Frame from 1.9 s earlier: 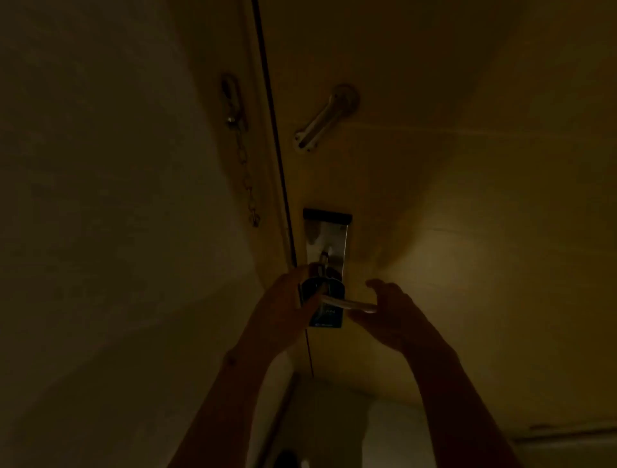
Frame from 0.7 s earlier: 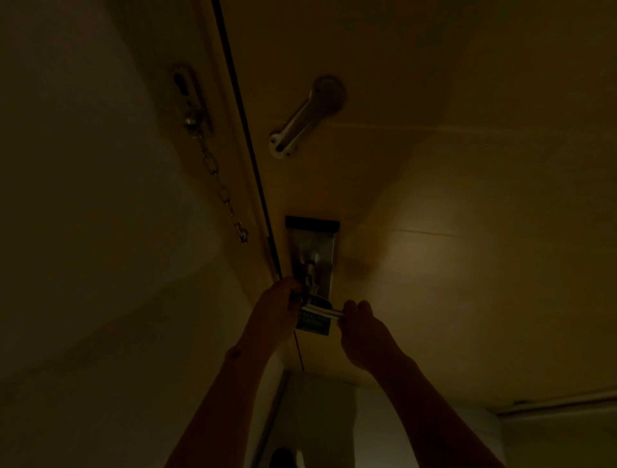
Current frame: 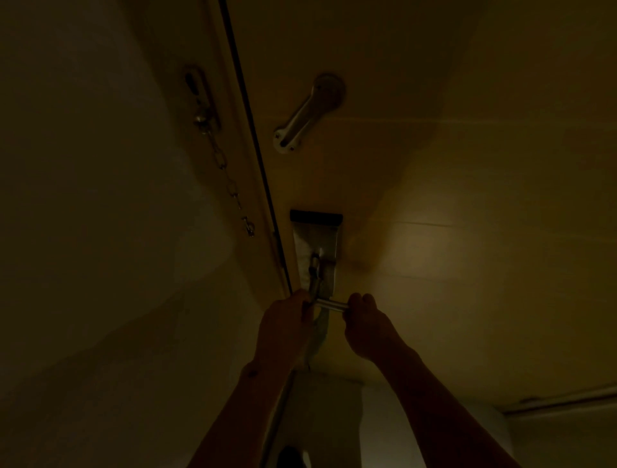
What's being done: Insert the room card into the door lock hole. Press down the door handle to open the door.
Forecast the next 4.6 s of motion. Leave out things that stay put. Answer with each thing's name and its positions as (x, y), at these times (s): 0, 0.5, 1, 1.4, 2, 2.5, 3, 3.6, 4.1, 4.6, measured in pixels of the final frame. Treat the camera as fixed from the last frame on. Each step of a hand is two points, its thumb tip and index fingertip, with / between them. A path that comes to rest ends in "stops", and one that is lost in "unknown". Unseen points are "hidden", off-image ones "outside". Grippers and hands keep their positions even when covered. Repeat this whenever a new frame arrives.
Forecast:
blue door hanger card: (318, 333) (345, 316) (381, 310) (365, 375) (314, 364) (282, 402) (244, 417) (233, 430) outside outside
wooden door with metal lever handles: (434, 203) (434, 203) (434, 203) (434, 203) (434, 203) (434, 203) (433, 191) (446, 227) (509, 281) outside
left hand: (311, 301)/(312, 296) (342, 305)/(341, 297) (383, 309)/(378, 298) (351, 337)/(351, 344) (292, 347)/(290, 352) (257, 381)/(257, 390) (216, 382)/(217, 392) (200, 394)/(197, 405) outside outside
right hand: (348, 311)/(351, 307) (368, 329)/(383, 300) (393, 341)/(406, 319) (383, 326)/(387, 303) (341, 326)/(340, 289) (338, 326)/(340, 292) (334, 335)/(339, 292) (338, 374)/(334, 339) outside outside

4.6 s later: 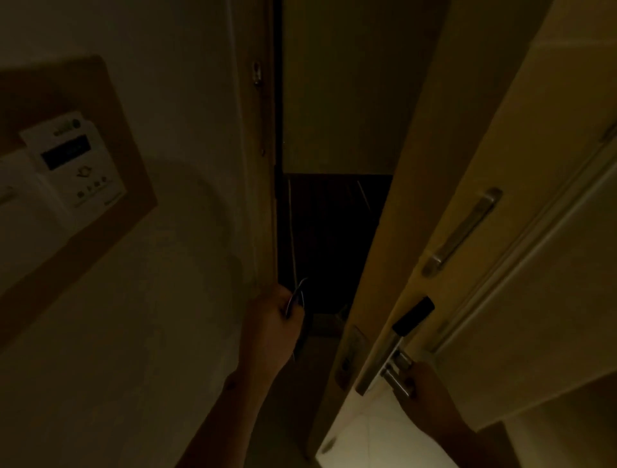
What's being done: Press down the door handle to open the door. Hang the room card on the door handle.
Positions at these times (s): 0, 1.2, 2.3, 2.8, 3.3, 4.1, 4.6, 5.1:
blue door hanger card: (303, 317) outside outside outside outside outside outside outside
wooden door with metal lever handles: (463, 222) outside outside outside outside outside outside outside
left hand: (298, 298)/(294, 313) outside outside outside outside outside outside outside
right hand: (396, 388)/(400, 385) outside outside outside outside outside outside outside

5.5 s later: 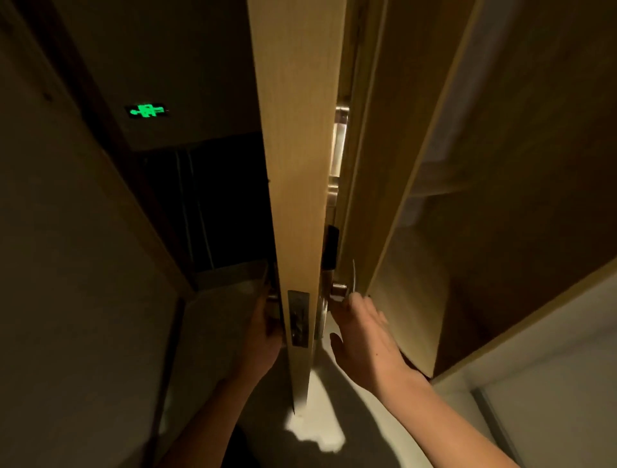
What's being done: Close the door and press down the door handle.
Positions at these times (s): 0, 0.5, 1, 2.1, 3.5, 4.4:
wooden door with metal lever handles: (307, 188) (231, 131) (185, 104) (136, 76) (149, 76) (151, 77)
left hand: (288, 321)/(281, 292) (173, 234)/(157, 221) (94, 171)/(94, 175) (57, 119)/(61, 120) (113, 97)/(85, 103) (115, 100)/(89, 103)
right hand: (335, 338)/(335, 304) (245, 313)/(228, 276) (196, 257)/(197, 243) (145, 202)/(155, 205) (139, 178)/(148, 180) (139, 175)/(150, 183)

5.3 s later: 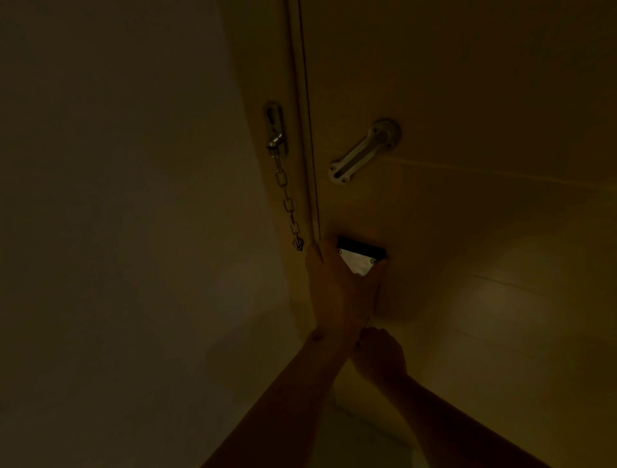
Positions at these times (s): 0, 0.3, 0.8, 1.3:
wooden door with metal lever handles: (468, 236) (465, 230) (469, 232) (499, 239)
left hand: (388, 259)/(341, 239) (388, 256)/(338, 231) (388, 256)/(340, 233) (390, 256)/(330, 229)
right hand: (351, 335)/(360, 353) (351, 332)/(358, 347) (350, 331)/(357, 340) (364, 333)/(369, 334)

